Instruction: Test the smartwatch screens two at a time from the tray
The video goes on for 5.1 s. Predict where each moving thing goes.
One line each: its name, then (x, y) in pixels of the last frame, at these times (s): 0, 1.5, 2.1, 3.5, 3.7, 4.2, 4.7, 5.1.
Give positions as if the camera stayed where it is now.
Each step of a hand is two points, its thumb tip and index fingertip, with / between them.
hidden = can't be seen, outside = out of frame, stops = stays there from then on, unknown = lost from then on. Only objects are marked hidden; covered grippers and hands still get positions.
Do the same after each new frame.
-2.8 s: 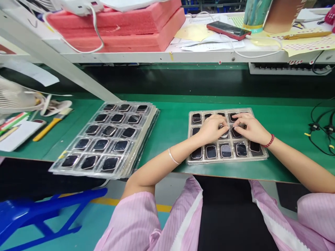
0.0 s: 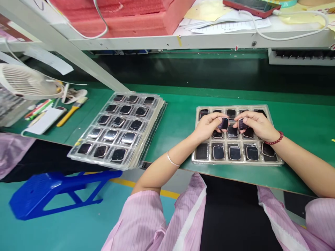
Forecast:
left hand: (225, 118)/(228, 118) (228, 123)/(228, 119) (225, 124)/(226, 118) (225, 126)/(228, 114) (226, 123)/(227, 116) (226, 123)/(227, 119) (226, 123)/(227, 119) (226, 126)/(227, 117)
right hand: (239, 120)/(235, 120) (235, 124)/(233, 120) (237, 124)/(233, 119) (237, 128)/(232, 115) (237, 124)/(232, 117) (236, 124)/(231, 119) (237, 124)/(232, 120) (238, 126)/(230, 115)

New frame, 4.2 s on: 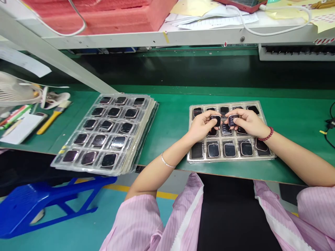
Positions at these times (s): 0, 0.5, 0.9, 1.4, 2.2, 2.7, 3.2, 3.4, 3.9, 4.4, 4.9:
left hand: (219, 120)/(220, 117) (219, 120)/(220, 116) (219, 124)/(220, 114) (219, 124)/(219, 114) (219, 125)/(220, 114) (215, 126)/(220, 111) (218, 124)/(220, 113) (218, 124)/(220, 113) (219, 123)/(219, 114) (221, 119)/(219, 117) (220, 118)/(220, 115)

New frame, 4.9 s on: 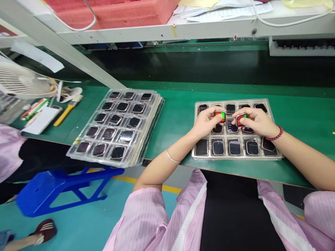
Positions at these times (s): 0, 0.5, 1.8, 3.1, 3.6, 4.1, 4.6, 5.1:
square black smartwatch: (220, 116) (220, 115) (222, 116) (221, 115) (220, 113) (220, 107) (219, 108) (223, 114)
square black smartwatch: (241, 120) (241, 116) (242, 119) (240, 117) (238, 115) (245, 106) (241, 111) (240, 116)
left hand: (226, 115)/(226, 113) (226, 121)/(225, 111) (227, 120)/(228, 111) (226, 120)/(227, 109) (226, 122)/(225, 105) (217, 103)/(227, 109) (222, 111)/(224, 108) (227, 122)/(227, 109)
right hand: (235, 121)/(232, 119) (236, 123)/(232, 114) (236, 121)/(235, 119) (240, 124)/(233, 112) (236, 125)/(232, 107) (249, 102)/(235, 110) (244, 111)/(235, 109) (236, 123)/(234, 113)

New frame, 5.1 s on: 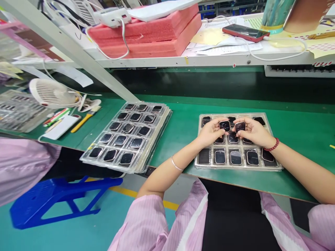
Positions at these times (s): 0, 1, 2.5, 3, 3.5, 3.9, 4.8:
square black smartwatch: (225, 125) (224, 127) (222, 122) (188, 212) (183, 121) (219, 120) (224, 128)
square black smartwatch: (240, 127) (240, 129) (240, 127) (242, 137) (248, 160) hidden (241, 129)
left hand: (228, 132)/(228, 121) (227, 134)/(230, 123) (225, 132)/(227, 116) (170, 213)/(212, 183) (172, 142)/(197, 112) (223, 124)/(222, 115) (227, 128)/(228, 123)

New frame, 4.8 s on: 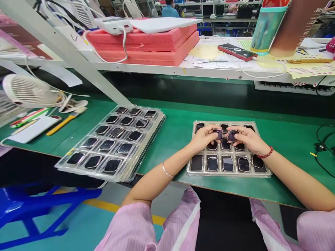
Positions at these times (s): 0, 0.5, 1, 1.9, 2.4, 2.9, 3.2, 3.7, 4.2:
square black smartwatch: (217, 135) (185, 174) (212, 135) (216, 132) (221, 135) (223, 136) (223, 136) (220, 133) (216, 136)
square black smartwatch: (233, 136) (244, 138) (265, 142) (233, 137) (232, 136) (230, 138) (229, 137) (231, 133) (232, 136)
left hand: (220, 135)/(221, 130) (179, 170)/(205, 137) (207, 155)/(216, 128) (219, 137)/(221, 125) (222, 141)/(223, 123) (222, 143)/(223, 127) (223, 140)/(222, 128) (221, 135)/(222, 127) (221, 140)/(222, 129)

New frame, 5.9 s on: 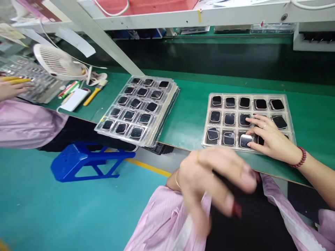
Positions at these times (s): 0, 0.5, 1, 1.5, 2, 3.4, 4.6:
square black smartwatch: (229, 139) (230, 140) (237, 99) (240, 105) (237, 109) (237, 111) (234, 110)
square black smartwatch: (245, 141) (252, 128) (254, 101) (254, 109) (254, 110) (253, 114) (251, 113)
left hand: (241, 190)/(238, 175) (232, 146)/(231, 140) (239, 97)/(240, 89) (241, 103)/(243, 98) (239, 111)/(242, 103) (239, 112)/(241, 107) (238, 113)/(239, 107)
right hand: (248, 143)/(248, 137) (249, 127)/(256, 124) (259, 103)/(253, 93) (256, 111)/(248, 102) (251, 114)/(246, 103) (248, 114)/(245, 109) (249, 117)/(243, 108)

